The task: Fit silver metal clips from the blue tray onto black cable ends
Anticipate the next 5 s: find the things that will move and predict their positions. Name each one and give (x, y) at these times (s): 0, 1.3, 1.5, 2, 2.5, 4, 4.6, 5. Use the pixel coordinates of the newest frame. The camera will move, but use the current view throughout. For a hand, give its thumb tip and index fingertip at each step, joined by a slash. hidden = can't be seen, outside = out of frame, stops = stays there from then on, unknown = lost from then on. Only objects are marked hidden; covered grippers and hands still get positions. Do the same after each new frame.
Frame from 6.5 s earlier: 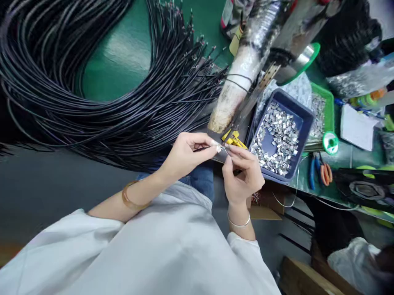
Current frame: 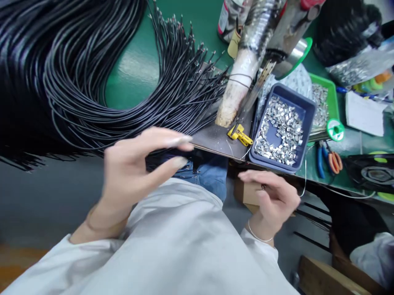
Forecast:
black cable: hidden (229, 149) (225, 151) (219, 150) (215, 155) (213, 146) (214, 143) (214, 141)
silver metal clip: hidden hidden (284, 142) (233, 149) (232, 153) (232, 148) (233, 140) (232, 138)
right hand: (243, 182)/(242, 174) (282, 134)/(283, 137) (291, 137)/(293, 144) (237, 152)/(235, 153) (233, 156)/(231, 154) (234, 156)/(237, 154) (238, 151)/(240, 150) (232, 150)/(234, 151)

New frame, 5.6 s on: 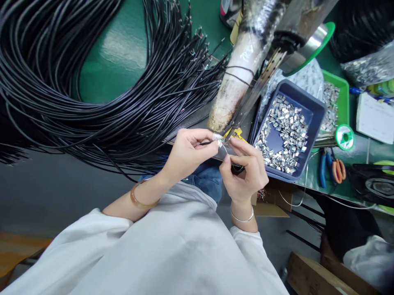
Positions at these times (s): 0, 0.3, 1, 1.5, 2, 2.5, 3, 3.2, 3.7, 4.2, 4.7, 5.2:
black cable: (206, 143) (206, 145) (207, 145) (206, 147) (206, 147) (206, 146) (205, 149) (204, 152) (204, 152) (204, 150) (204, 152) (203, 155)
silver metal clip: (226, 141) (226, 143) (226, 144) (225, 144) (226, 144) (227, 143) (227, 146) (225, 149) (227, 152) (225, 149) (224, 151) (222, 155)
left hand: (223, 146)/(224, 148) (219, 148)/(220, 151) (222, 149)/(221, 150) (222, 150)/(221, 153) (218, 147)/(225, 147) (218, 147)/(223, 148) (222, 152)/(223, 154) (222, 156)/(219, 157) (221, 157)/(220, 159) (216, 151)/(217, 155) (216, 153)/(213, 159) (217, 155)/(212, 163)
right hand: (226, 155)/(227, 159) (228, 154)/(229, 159) (225, 157)/(227, 160) (227, 156)/(227, 157) (225, 154)/(226, 155) (227, 155)/(229, 157) (227, 159)/(229, 161) (229, 157)/(231, 160) (233, 158)/(236, 159) (226, 156)/(227, 156) (224, 159)/(225, 160) (223, 161)/(224, 162)

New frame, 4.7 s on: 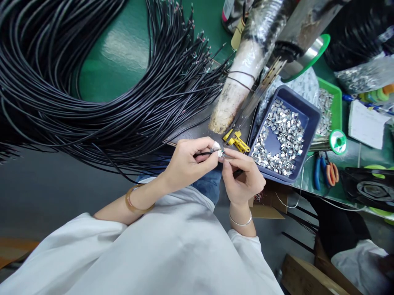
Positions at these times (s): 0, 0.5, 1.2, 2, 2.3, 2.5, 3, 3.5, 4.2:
black cable: (204, 153) (204, 157) (205, 153) (205, 149) (205, 148) (204, 150) (203, 157) (203, 161) (203, 151)
left hand: (217, 154)/(214, 160) (218, 157)/(212, 164) (220, 154)/(216, 159) (221, 150)/(218, 154) (221, 149)/(219, 155) (220, 150)/(221, 155) (218, 158)/(220, 161) (218, 164)/(218, 167) (221, 150)/(219, 155)
right hand: (223, 161)/(225, 162) (223, 162)/(224, 163) (224, 158)/(226, 160) (225, 156)/(228, 158) (226, 154)/(227, 152) (224, 157)/(226, 158) (231, 162)/(232, 157) (232, 161)/(232, 163) (234, 159)/(238, 158)

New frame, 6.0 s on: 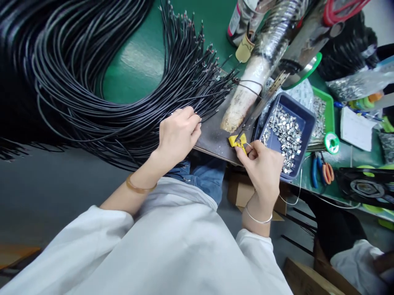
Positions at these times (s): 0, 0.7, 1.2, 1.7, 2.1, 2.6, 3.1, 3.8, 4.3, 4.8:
black cable: (201, 120) (173, 157) (218, 190) (217, 152) (220, 152) (221, 156) (217, 157) (218, 150) (218, 147) (219, 143)
silver metal clip: hidden hidden hidden hidden (267, 147) (258, 155) (235, 154) (238, 150) (235, 147) (237, 143)
thin solder wire: (292, 204) (294, 204) (299, 203) (302, 203) (300, 205) (303, 204) (299, 201) (296, 199) (295, 196) (294, 193)
left hand: (195, 124)/(199, 128) (167, 171)/(173, 169) (227, 202)/(229, 202) (229, 157)/(229, 156) (230, 158)/(227, 156) (236, 161)/(231, 162) (235, 159)/(232, 163) (233, 153)/(230, 156) (235, 149)/(233, 152) (233, 143)/(232, 149)
right hand: (237, 147)/(248, 157) (234, 156)/(246, 168) (293, 152)/(295, 146) (271, 151)/(272, 154) (269, 149)/(269, 152) (265, 159)/(267, 164) (237, 157)/(235, 159) (241, 160)/(243, 157) (234, 155)/(235, 157) (236, 149)/(237, 150)

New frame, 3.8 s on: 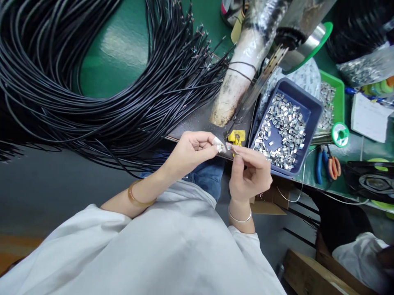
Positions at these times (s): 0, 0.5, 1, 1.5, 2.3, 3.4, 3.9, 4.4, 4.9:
black cable: (207, 147) (207, 143) (209, 139) (207, 140) (208, 140) (209, 139) (208, 143) (203, 153) (204, 153)
silver metal clip: (229, 146) (227, 142) (229, 138) (228, 139) (228, 139) (229, 138) (228, 142) (224, 146) (223, 144)
thin solder wire: (293, 202) (293, 199) (292, 195) (292, 195) (292, 195) (293, 194) (293, 195) (288, 201) (286, 200)
left hand: (225, 150)/(221, 153) (226, 145)/(224, 148) (225, 139)/(223, 145) (225, 143)/(225, 147) (224, 141)/(223, 144) (227, 141)/(223, 145) (225, 146)/(226, 150) (216, 151)/(223, 149) (214, 149)/(217, 151)
right hand: (234, 158)/(235, 154) (227, 152)/(227, 154) (229, 145)/(229, 146) (229, 149)/(232, 149) (225, 148)/(226, 148) (228, 144)/(228, 143) (230, 146)/(233, 145) (230, 147)/(231, 150) (226, 148)/(227, 149)

